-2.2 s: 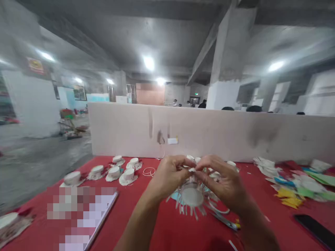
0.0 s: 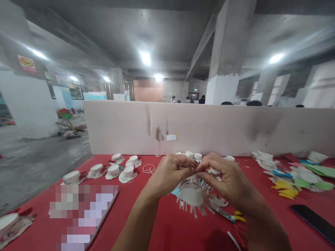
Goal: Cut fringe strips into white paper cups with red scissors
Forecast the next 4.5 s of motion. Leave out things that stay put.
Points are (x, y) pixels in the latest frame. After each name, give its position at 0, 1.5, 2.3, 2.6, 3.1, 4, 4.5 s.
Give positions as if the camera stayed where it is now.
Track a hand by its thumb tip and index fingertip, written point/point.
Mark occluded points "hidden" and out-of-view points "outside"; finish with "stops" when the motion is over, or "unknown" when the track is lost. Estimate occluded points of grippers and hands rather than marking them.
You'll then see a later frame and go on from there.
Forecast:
white paper cup with cut fringe: (192, 191) (193, 184) (193, 185) (193, 184) (191, 187) (195, 187) (194, 188)
left hand: (198, 170)/(201, 171) (193, 163)/(191, 165) (192, 163)/(189, 167) (193, 161)/(192, 169) (189, 162)/(193, 172) (193, 164)/(192, 174) (193, 164)/(194, 171)
right hand: (200, 172)/(199, 175) (202, 159)/(196, 161) (196, 160)/(194, 165) (196, 162)/(193, 163) (196, 164)/(193, 165) (197, 166)/(195, 167) (200, 163)/(195, 161)

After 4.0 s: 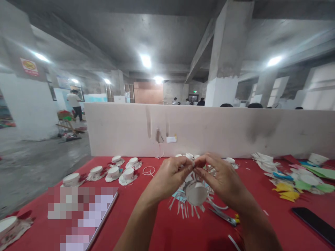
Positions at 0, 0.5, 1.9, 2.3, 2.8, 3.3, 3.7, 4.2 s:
white paper cup with cut fringe: (195, 190) (194, 190) (194, 176) (194, 176) (195, 179) (193, 179) (192, 179) (193, 182)
left hand: (193, 166)/(192, 176) (193, 166)/(194, 173) (196, 160)/(192, 166) (196, 163)/(193, 160) (196, 163)/(194, 167) stops
right hand: (197, 168)/(195, 169) (199, 165)/(195, 163) (203, 158)/(205, 158) (201, 158)/(202, 158) (204, 159)/(201, 169) (199, 162)/(195, 161) (199, 164)/(194, 162) (198, 163)/(196, 163)

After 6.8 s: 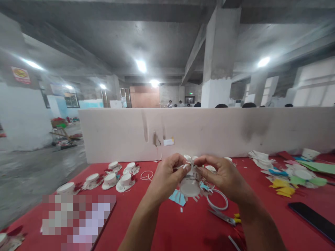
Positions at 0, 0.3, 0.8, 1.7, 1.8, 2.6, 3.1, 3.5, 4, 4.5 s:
white paper cup with cut fringe: (190, 183) (190, 183) (190, 184) (192, 184) (191, 185) (191, 185) (189, 184) (184, 182) (183, 178) (181, 180)
left hand: (190, 165)/(188, 169) (189, 167)/(188, 169) (190, 166)/(189, 169) (192, 167)/(190, 171) (192, 168)/(191, 170) (187, 169)/(192, 169) (185, 170)/(191, 168) (181, 170)/(186, 167) (179, 164)/(180, 164) (181, 168)/(182, 170)
right hand: (198, 168)/(191, 164) (199, 169)/(193, 166) (200, 169)/(193, 168) (200, 171)/(194, 169) (198, 171)/(194, 170) (195, 173)/(193, 170) (192, 171)/(193, 171) (190, 172)/(189, 166) (190, 169)/(189, 165) (190, 171)/(189, 168)

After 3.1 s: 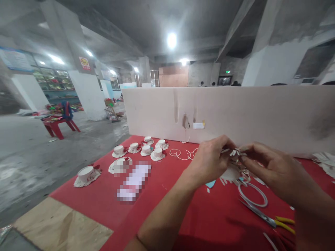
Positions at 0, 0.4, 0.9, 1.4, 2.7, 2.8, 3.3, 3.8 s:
white paper cup with cut fringe: (232, 169) (226, 165) (224, 161) (222, 163) (225, 162) (226, 162) (222, 165) (223, 157)
left hand: (229, 153)/(237, 153) (224, 152)/(230, 150) (222, 145)/(223, 145) (225, 150)/(225, 153) (224, 146)/(223, 153) (227, 147)/(224, 154) (226, 150)/(222, 158) (222, 138)/(218, 145)
right hand: (238, 157)/(236, 157) (235, 157)/(233, 150) (234, 153)/(231, 149) (235, 156)/(232, 153) (238, 148)/(224, 142) (244, 143)/(229, 145) (233, 148)/(229, 154) (255, 134)/(233, 138)

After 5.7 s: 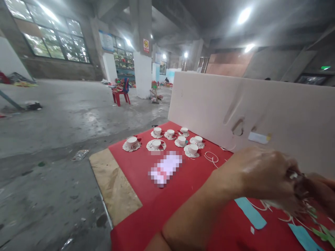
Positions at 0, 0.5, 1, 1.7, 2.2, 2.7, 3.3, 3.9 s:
white paper cup with cut fringe: (299, 190) (302, 192) (288, 196) (293, 180) (288, 179) (289, 180) (325, 187) outside
left hand: (297, 181)/(290, 188) (293, 179)/(294, 187) (307, 176)/(300, 179) (303, 158)/(288, 163) (307, 163)/(287, 167) (311, 164)/(294, 170) (334, 159)/(307, 165) outside

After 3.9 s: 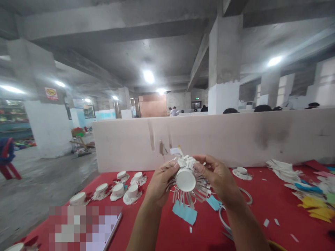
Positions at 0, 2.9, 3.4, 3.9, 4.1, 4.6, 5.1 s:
right hand: (195, 162)/(192, 158) outside outside/(200, 250) (209, 246)/(210, 241) (214, 241)/(214, 237) outside/(228, 239) outside

